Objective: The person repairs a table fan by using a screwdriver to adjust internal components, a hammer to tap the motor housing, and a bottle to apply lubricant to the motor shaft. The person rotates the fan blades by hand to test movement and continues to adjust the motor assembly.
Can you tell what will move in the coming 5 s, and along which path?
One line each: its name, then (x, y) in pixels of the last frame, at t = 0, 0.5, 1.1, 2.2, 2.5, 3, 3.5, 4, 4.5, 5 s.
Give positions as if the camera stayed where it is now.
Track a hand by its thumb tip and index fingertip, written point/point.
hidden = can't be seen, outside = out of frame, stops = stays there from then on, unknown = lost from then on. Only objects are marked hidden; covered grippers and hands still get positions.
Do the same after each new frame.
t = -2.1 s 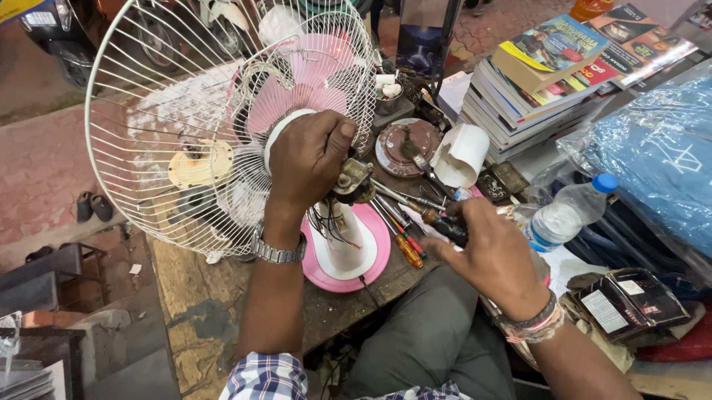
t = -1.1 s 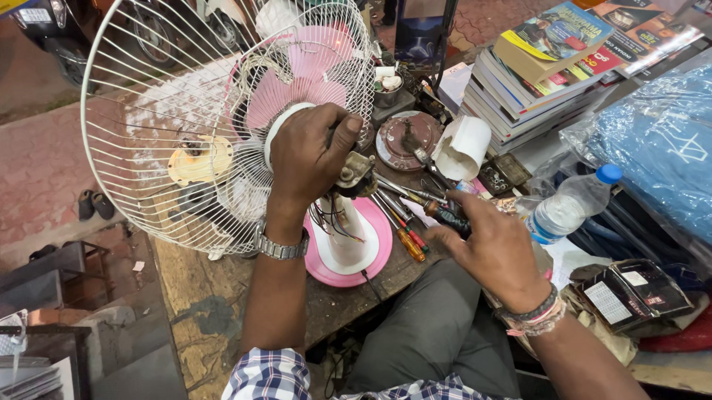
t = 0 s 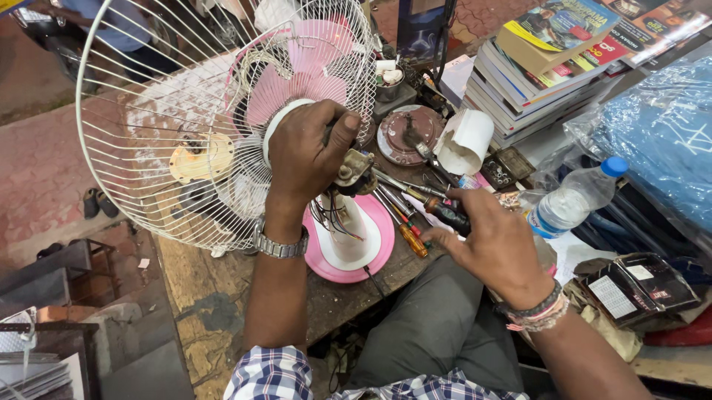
left hand: (359, 114)/(346, 124) (359, 115)/(344, 124) (363, 115)/(345, 124) (373, 127)/(345, 116) stops
right hand: (429, 233)/(454, 197) (439, 215)/(460, 198) (429, 238)/(453, 199) (433, 230)/(454, 199) (435, 213)/(449, 201) (434, 228)/(457, 200) (436, 210)/(457, 196) (429, 230)/(450, 201) (439, 222)/(464, 204) (437, 210)/(458, 203)

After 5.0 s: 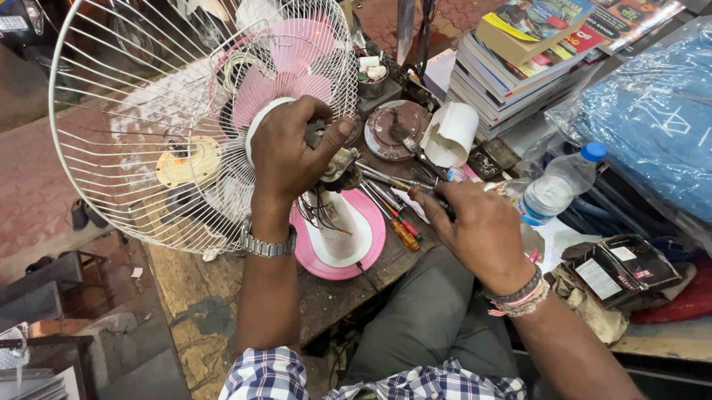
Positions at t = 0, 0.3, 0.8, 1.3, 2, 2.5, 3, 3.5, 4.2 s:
right hand: (420, 202)/(440, 194) (421, 207)/(441, 189) (414, 206)/(433, 191) (413, 227)/(433, 191) (410, 227)/(432, 192) (426, 212)/(440, 191) (419, 205)/(436, 191) (420, 213)/(427, 192) (411, 216)/(414, 195)

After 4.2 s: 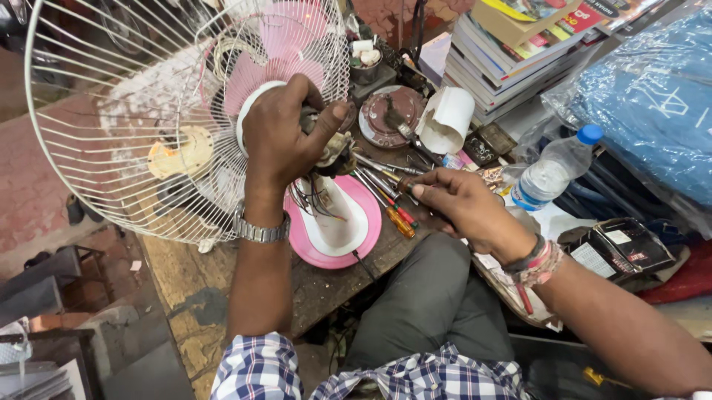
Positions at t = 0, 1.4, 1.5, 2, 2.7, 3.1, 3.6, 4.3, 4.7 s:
pink and white table fan: (259, 122) (269, 114) (272, 116) (275, 112) (287, 113) (288, 112) (284, 115) (262, 115) (250, 114)
black-handled screwdriver: (405, 187) (400, 187) (400, 184) (399, 181) (396, 185) (393, 185) (392, 183) (389, 186) (385, 188)
left hand: (347, 107)/(314, 113) (308, 103)/(304, 106) (312, 102)/(306, 105) (304, 96)/(305, 105) (277, 98)/(291, 104) (287, 98)/(301, 105) (298, 96)/(305, 105) (312, 91)/(311, 105) (317, 102)/(306, 112)
right hand: (411, 203)/(414, 182) (405, 205)/(405, 180) (404, 200)/(409, 173) (409, 207)/(408, 179) (404, 208)/(401, 182) (398, 213)/(398, 179) (407, 208)/(399, 179) (410, 217)/(389, 182) (395, 216)/(388, 183)

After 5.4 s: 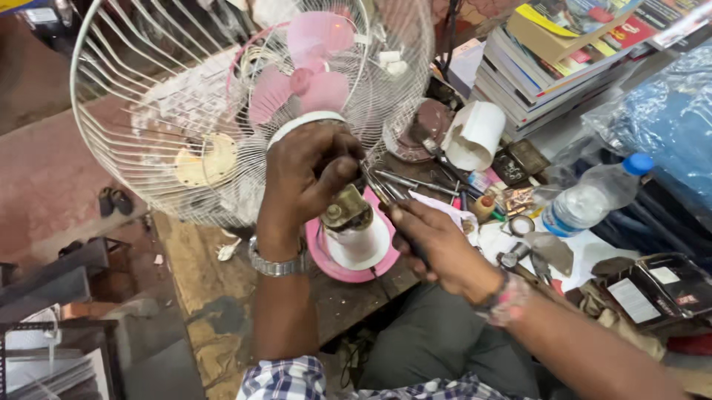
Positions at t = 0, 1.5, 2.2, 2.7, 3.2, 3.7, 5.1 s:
pink and white table fan: (298, 150) (292, 149) (286, 156) (288, 162) (292, 165) (289, 163) (315, 187)
black-handled screwdriver: hidden (485, 271) (421, 249) (415, 267) stops
left hand: (354, 160)/(348, 147) (105, 247)/(118, 233) (215, 187)/(204, 171) (249, 158)/(254, 153) (251, 155)/(259, 163) (253, 151)/(262, 157) (290, 201)/(291, 198)
right hand: (399, 215)/(387, 214) (428, 263)/(438, 240) (419, 244)/(417, 224) (413, 252)/(411, 238) (417, 253)/(410, 238) (399, 258)/(402, 233) (438, 242)/(440, 223)

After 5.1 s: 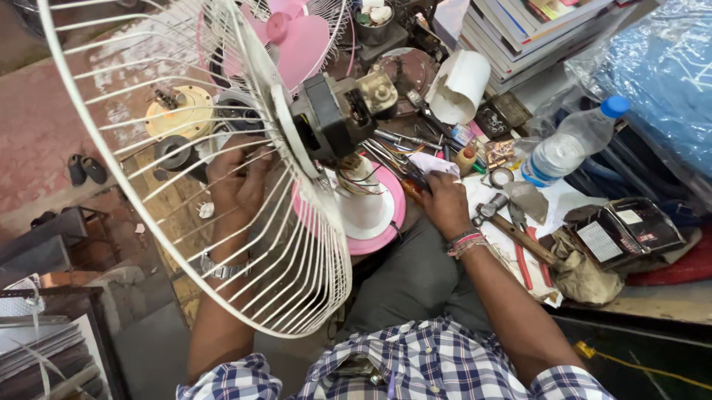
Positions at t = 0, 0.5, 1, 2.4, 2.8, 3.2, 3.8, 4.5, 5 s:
pink and white table fan: (291, 133) (277, 127) (286, 139) (276, 134) (281, 128) stops
wooden-handled ball-peen hammer: (513, 232) (513, 232) (502, 234) (380, 113) (387, 34) outside outside (443, 215) (386, 262)
left hand: (265, 148)/(266, 146) (257, 142)/(264, 144) (257, 143)/(262, 143) (250, 138)/(266, 141) (253, 129)/(266, 128) (257, 126)/(266, 128) (256, 127)/(274, 138) (263, 136)/(276, 141) (264, 132)/(273, 134)
right hand: (421, 193)/(423, 174) (417, 189)/(421, 175) (503, 244)/(513, 229) (417, 128)/(413, 72) (399, 71)/outside outside (383, 27)/outside (440, 235)/(438, 187) (417, 242)/(410, 235)

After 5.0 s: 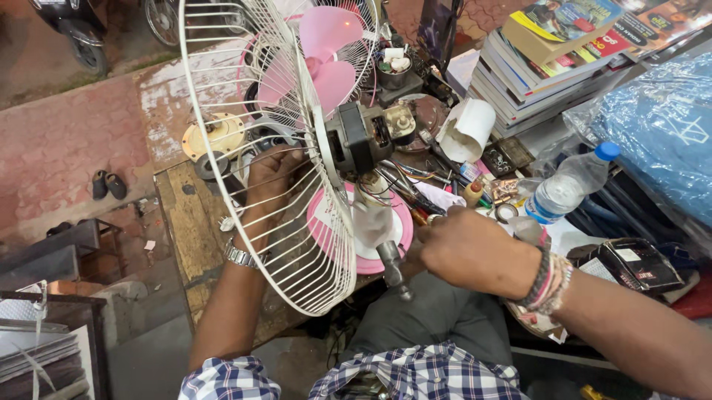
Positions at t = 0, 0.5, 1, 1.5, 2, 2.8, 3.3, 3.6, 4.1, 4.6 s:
pink and white table fan: (323, 150) (321, 152) (319, 152) (319, 153) (319, 148) (320, 147) (311, 144) (319, 134) (333, 136) (329, 137)
wooden-handled ball-peen hammer: (412, 264) (396, 207) (410, 278) (409, 287) (411, 281) (466, 244) (461, 234) (460, 228) (450, 198) (414, 195)
left hand: (299, 154)/(306, 156) (294, 153)/(303, 161) (292, 150)/(303, 151) (288, 169)/(293, 166) (286, 162)/(289, 140) (158, 201)/(91, 170) (391, 191)/(339, 136) (376, 200)/(329, 139) (348, 208)/(310, 135) (344, 210)/(302, 139)
right hand: (433, 259)/(426, 253) (410, 213)/(412, 205) (409, 288)/(412, 272) (410, 295)/(410, 283) (411, 292)/(412, 278) (468, 244)/(459, 250) (458, 238)/(451, 240) (458, 232)/(451, 234) (455, 203)/(435, 200) (416, 200)/(400, 199)

